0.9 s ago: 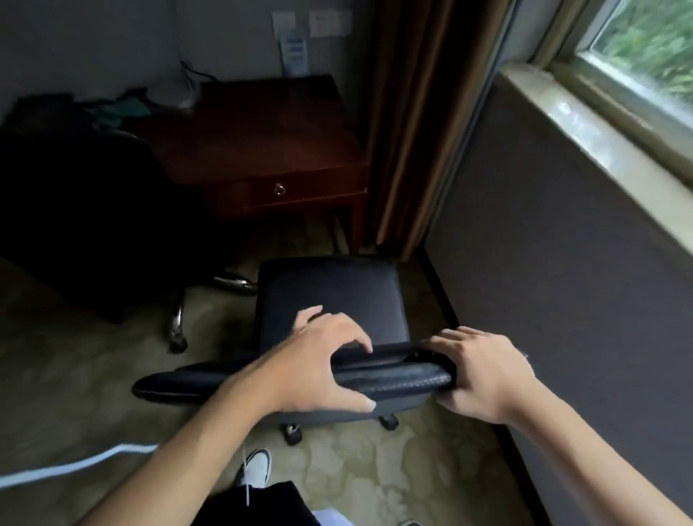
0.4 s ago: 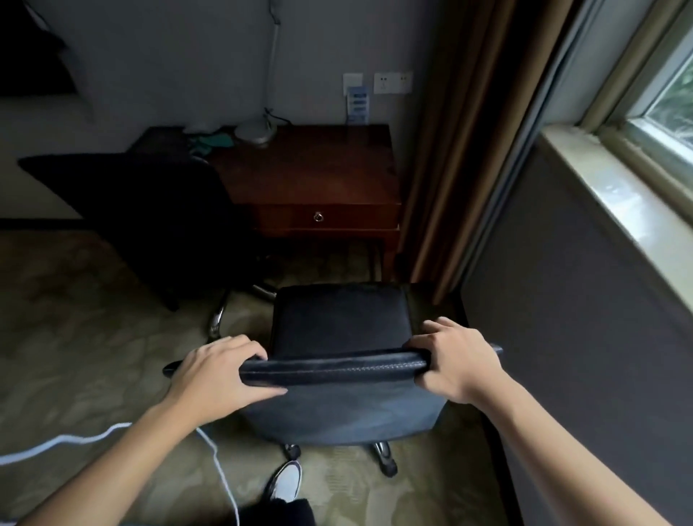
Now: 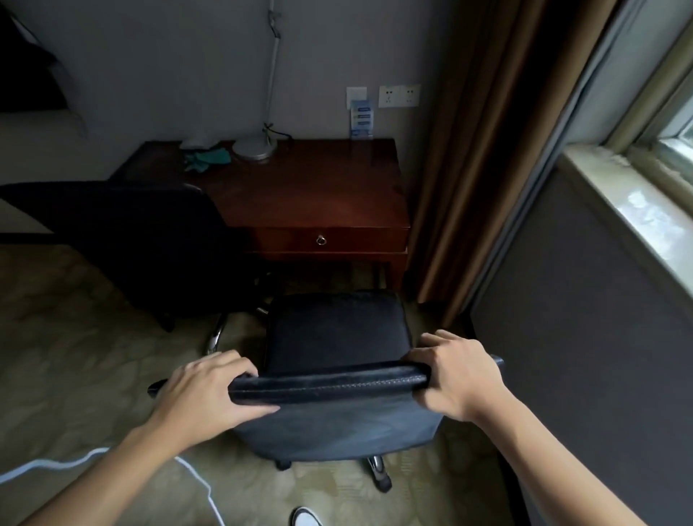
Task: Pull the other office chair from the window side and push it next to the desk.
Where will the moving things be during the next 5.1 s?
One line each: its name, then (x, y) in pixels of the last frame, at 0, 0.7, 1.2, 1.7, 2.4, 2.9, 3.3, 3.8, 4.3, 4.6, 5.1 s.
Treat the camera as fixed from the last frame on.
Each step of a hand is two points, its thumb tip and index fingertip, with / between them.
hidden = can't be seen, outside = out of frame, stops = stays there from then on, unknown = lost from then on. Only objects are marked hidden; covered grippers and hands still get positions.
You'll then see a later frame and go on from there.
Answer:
black office chair with gray back: (338, 393) (276, 354) (303, 401) (320, 363) (314, 320) (313, 292) (305, 272) (284, 251) (273, 281) (272, 303) (276, 273)
left hand: (276, 408)/(251, 389) (208, 359)/(191, 342) (259, 415)/(226, 394) (284, 353)/(252, 339) (266, 309)/(238, 296) (273, 269)/(251, 255) (260, 242)/(239, 230) (238, 216)/(221, 204) (237, 264)/(212, 253) (234, 291)/(215, 271) (241, 250)/(226, 235)
right hand: (416, 390)/(399, 362) (333, 382)/(336, 365) (393, 400)/(389, 378) (399, 328)/(395, 308) (373, 289)/(379, 280) (372, 257)/(375, 247) (354, 236)/(360, 231) (327, 207)/(336, 203) (335, 262)/(343, 253) (341, 282)/(345, 269) (346, 249)/(346, 238)

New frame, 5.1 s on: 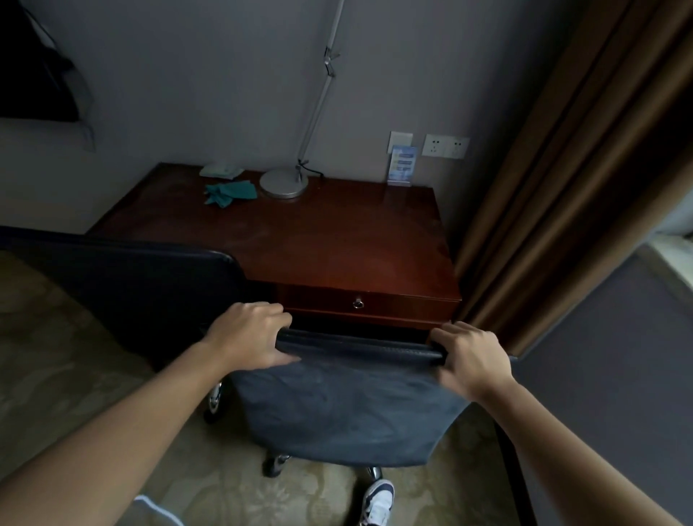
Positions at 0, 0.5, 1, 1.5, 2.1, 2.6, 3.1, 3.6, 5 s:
black office chair with gray back: (346, 396) (352, 383) (344, 339) (354, 308) (348, 292) (348, 281) (355, 281) (358, 296) (274, 286)
left hand: (301, 358)/(280, 333) (300, 352)/(275, 336) (297, 310)/(274, 296) (319, 295)/(297, 277) (311, 269)/(289, 254) (314, 257)/(295, 244) (322, 264)/(304, 248) (321, 278)/(305, 259) (143, 247)/(136, 234)
right hand: (439, 371)/(436, 352) (436, 371)/(442, 361) (419, 327)/(426, 321) (431, 289)/(436, 284) (416, 273)/(425, 272) (413, 261)/(421, 259) (421, 263)/(427, 257) (418, 283)/(415, 264) (196, 261)/(204, 243)

